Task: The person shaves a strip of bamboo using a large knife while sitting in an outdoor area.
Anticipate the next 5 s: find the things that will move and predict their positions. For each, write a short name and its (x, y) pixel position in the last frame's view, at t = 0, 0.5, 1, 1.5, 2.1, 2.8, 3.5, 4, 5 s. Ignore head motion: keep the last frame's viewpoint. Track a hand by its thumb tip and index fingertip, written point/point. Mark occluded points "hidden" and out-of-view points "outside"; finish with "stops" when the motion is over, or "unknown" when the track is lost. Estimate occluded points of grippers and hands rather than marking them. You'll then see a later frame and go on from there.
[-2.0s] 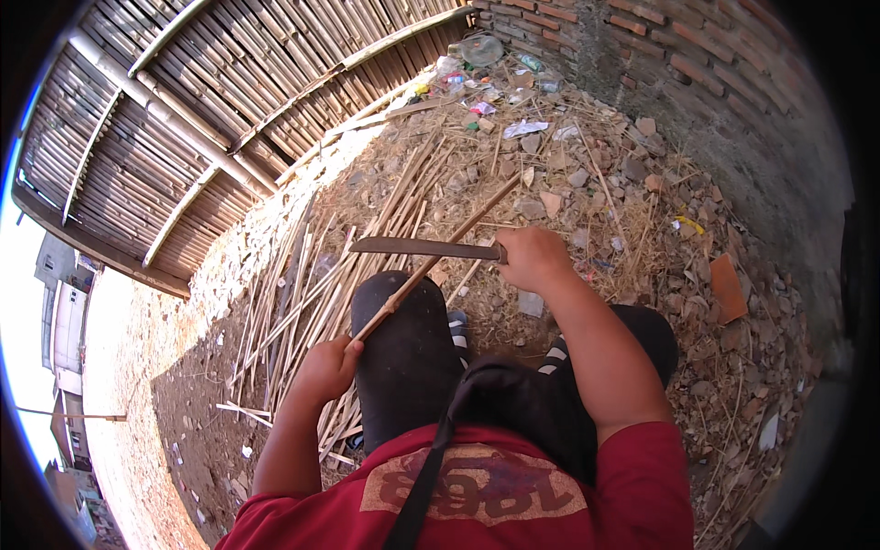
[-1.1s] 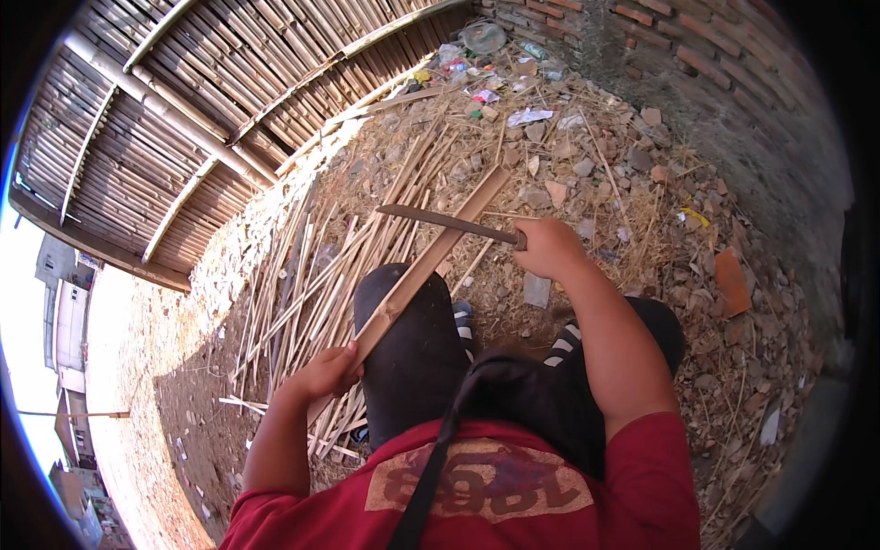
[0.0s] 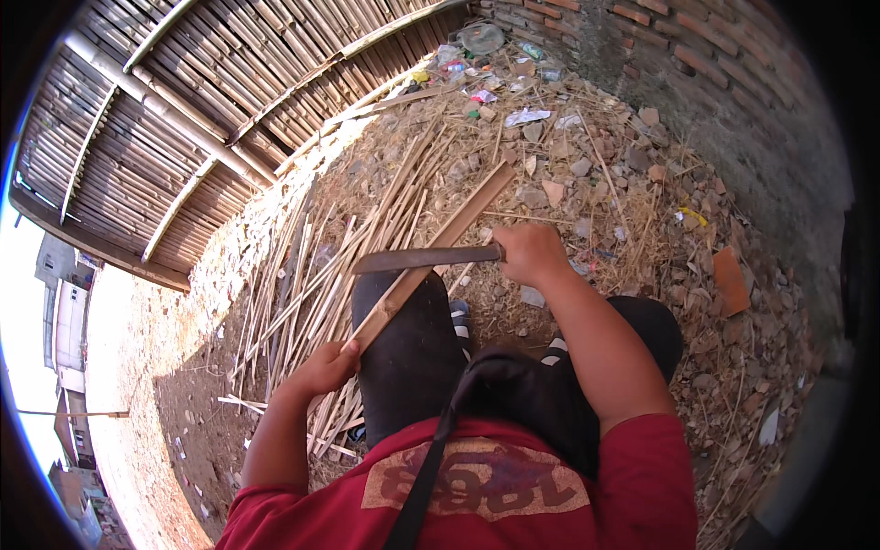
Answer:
large machete knife: (433, 256) (470, 200) (475, 196) (486, 194) (483, 190) (533, 153) (610, 127) (620, 142) (657, 173)
short wide bamboo strip: (428, 261) (426, 264) (426, 265) (410, 278) (407, 278) (405, 287) (317, 116) hidden hidden
left hand: (357, 341)/(356, 371) (361, 339)/(355, 367) (360, 342)/(353, 366) (351, 344)/(342, 371) (343, 350)/(338, 376) (334, 370)/(333, 395) (285, 249)/(308, 257) (315, 359)/(311, 369) (361, 336)/(343, 334)
right hand: (505, 257)/(507, 244) (523, 236)/(527, 228) (530, 232)/(534, 222) (546, 234)/(547, 222) (538, 237)/(537, 226) (546, 214)/(555, 206) (569, 181)/(579, 186) (581, 192)/(591, 198) (669, 235)/(681, 230)

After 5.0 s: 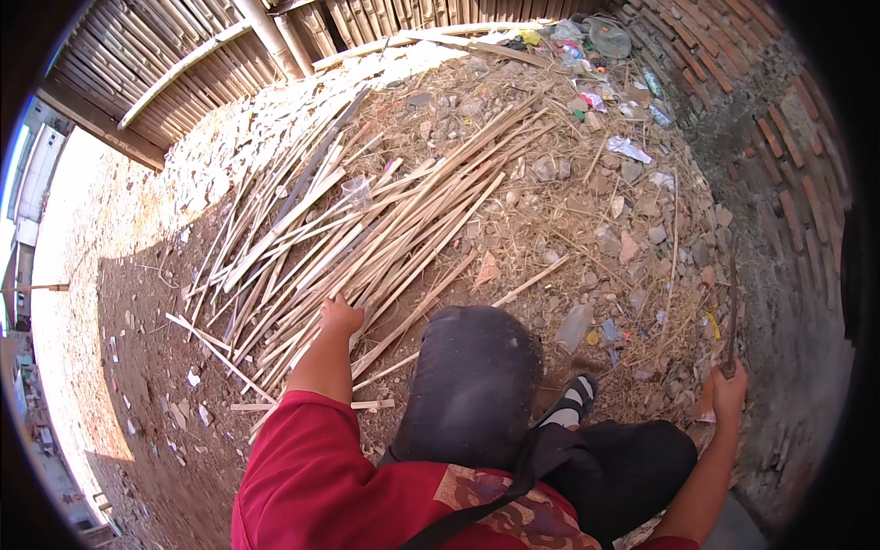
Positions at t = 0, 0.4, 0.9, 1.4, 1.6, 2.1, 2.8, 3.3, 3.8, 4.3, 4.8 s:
large machete knife: (733, 309) (697, 327) (695, 326) (693, 326) (690, 325) (688, 317) (617, 269) (686, 293) (653, 310) (649, 277) (689, 258)
long thin bamboo strip: hidden hidden hidden hidden (407, 229) (405, 216) (605, 165) (743, 302) (741, 308) (729, 278) (709, 289)
left hand: (361, 310)/(338, 298) (372, 321)/(354, 307) (370, 315)/(353, 291) (373, 314)/(363, 304) (376, 318)/(365, 312) (366, 300)/(359, 303) (468, 308)/(444, 300) (650, 366)/(631, 350) (649, 373)/(628, 357) (636, 345)/(615, 337) (615, 351)/(596, 346)
right hand: (714, 365)/(722, 364) (694, 380)/(707, 373) (693, 380)/(707, 372) (691, 382)/(705, 374) (688, 379)/(702, 371) (687, 372)/(702, 360) (642, 338)/(652, 330) (680, 358)/(685, 350) (671, 358)/(679, 351) (667, 341)/(674, 332) (674, 334)/(680, 328)

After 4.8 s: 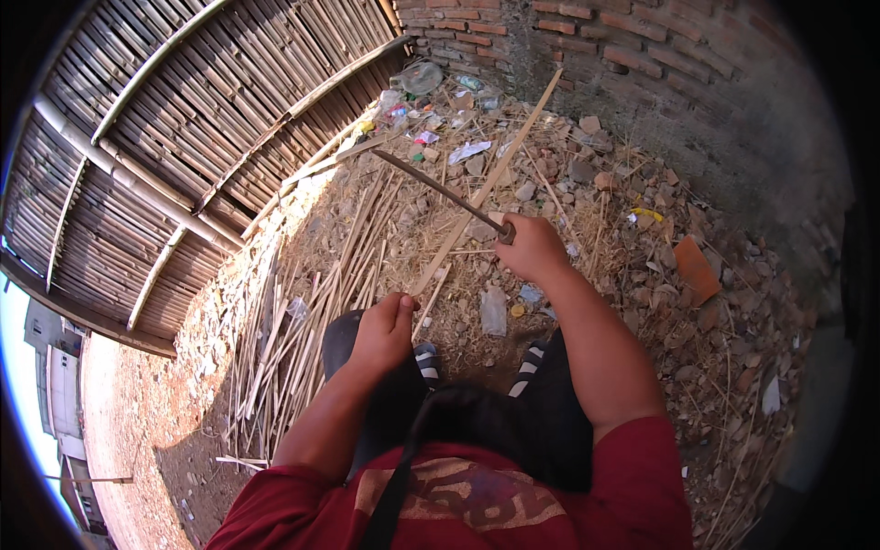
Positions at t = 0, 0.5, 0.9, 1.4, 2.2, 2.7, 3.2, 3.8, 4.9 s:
large machete knife: (445, 194) (406, 258) (412, 264) (415, 255) (407, 277) (409, 297) (429, 253) (428, 240) (409, 283)
long thin bamboo strip: (481, 197) (488, 198) (476, 206) (431, 254) (441, 262) (439, 266) (446, 268) (443, 256) (436, 257)
left hand: (410, 298)/(414, 306) (408, 309)/(409, 313) (389, 322)/(393, 330) (344, 375)/(352, 386) (351, 379)/(357, 385) (350, 375)/(355, 383) (350, 375)/(354, 384) (348, 374)/(354, 384) (351, 380)/(353, 383)
right hand: (496, 252)/(502, 244) (489, 265)/(492, 254) (492, 266)/(492, 252) (493, 273)/(496, 260) (480, 290)/(481, 272) (483, 289)/(484, 276) (492, 283)/(494, 269) (493, 275)/(499, 263) (477, 293)/(482, 281)

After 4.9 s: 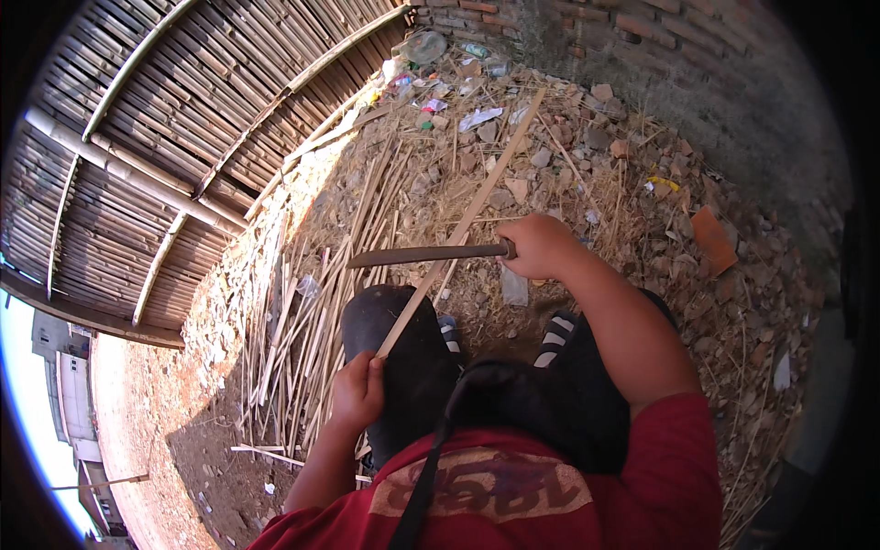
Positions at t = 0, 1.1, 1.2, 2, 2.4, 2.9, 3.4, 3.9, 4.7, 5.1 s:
large machete knife: (433, 253) (431, 262) (438, 257) (417, 288) (416, 292) (422, 256) (458, 191) (439, 236) (424, 285) (422, 295)
long thin bamboo strip: (462, 225) (461, 222) (462, 227) (463, 225) (462, 230) (445, 215) (457, 228) (464, 224) (476, 228) (468, 228)
right hand: (507, 263)/(511, 250) (494, 274)/(513, 256) (499, 270)/(517, 253) (483, 289)/(499, 271) (486, 289)/(494, 270) (489, 273)/(497, 260) (507, 240)/(518, 233) (503, 264)/(514, 252) (497, 275)/(504, 261) (494, 281)/(505, 265)

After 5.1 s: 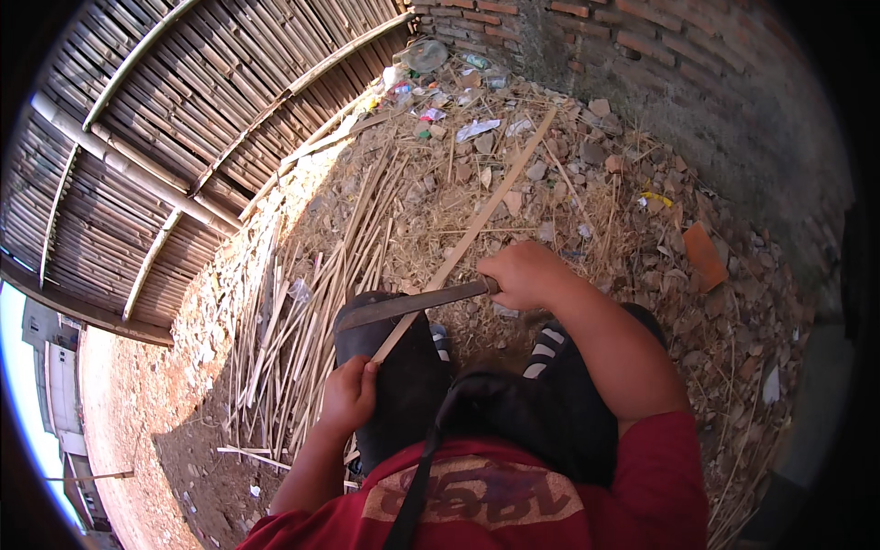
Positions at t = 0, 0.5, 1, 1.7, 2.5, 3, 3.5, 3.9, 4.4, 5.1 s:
large machete knife: (418, 301) (415, 316) (417, 311) (447, 214) (451, 193) (440, 208) (439, 211) (426, 283) (424, 280) (441, 234)
long thin bamboo strip: (467, 236) (472, 242) (475, 237) (465, 221) (447, 212) (440, 208) (456, 220) (465, 230) (468, 231) (458, 237)
right hand: (491, 291)/(502, 275) (490, 302)/(499, 285) (499, 298)/(505, 286) (514, 254)/(522, 244) (518, 236)/(526, 223) (508, 243)/(517, 231) (509, 249)/(514, 237) (503, 272)/(505, 261) (500, 280)/(506, 268) (512, 269)/(512, 259)

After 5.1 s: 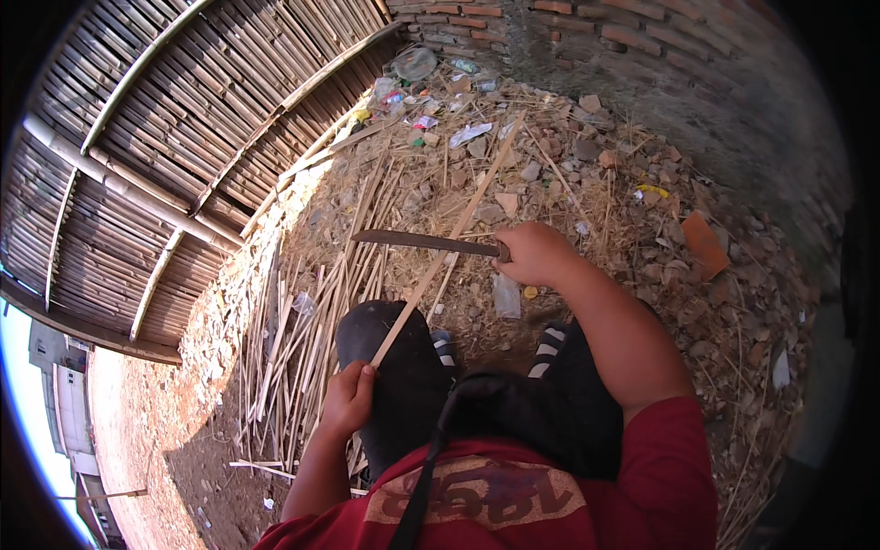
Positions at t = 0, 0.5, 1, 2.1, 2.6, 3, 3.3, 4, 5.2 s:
large machete knife: (432, 242) (426, 279) (416, 312) (421, 301) (428, 274) (425, 289) (474, 197) (434, 247) (427, 259)
long thin bamboo strip: (450, 243) (461, 250) (469, 256) (468, 253) (473, 256) (471, 254) (462, 246) (451, 223) (463, 248)
right hand: (504, 271)/(503, 261) (501, 282)/(501, 271) (492, 298)/(493, 288) (495, 299)/(499, 283) (502, 288)/(510, 270) (497, 290)/(508, 271) (519, 245)/(533, 234) (504, 265)/(521, 253) (493, 279)/(500, 263)

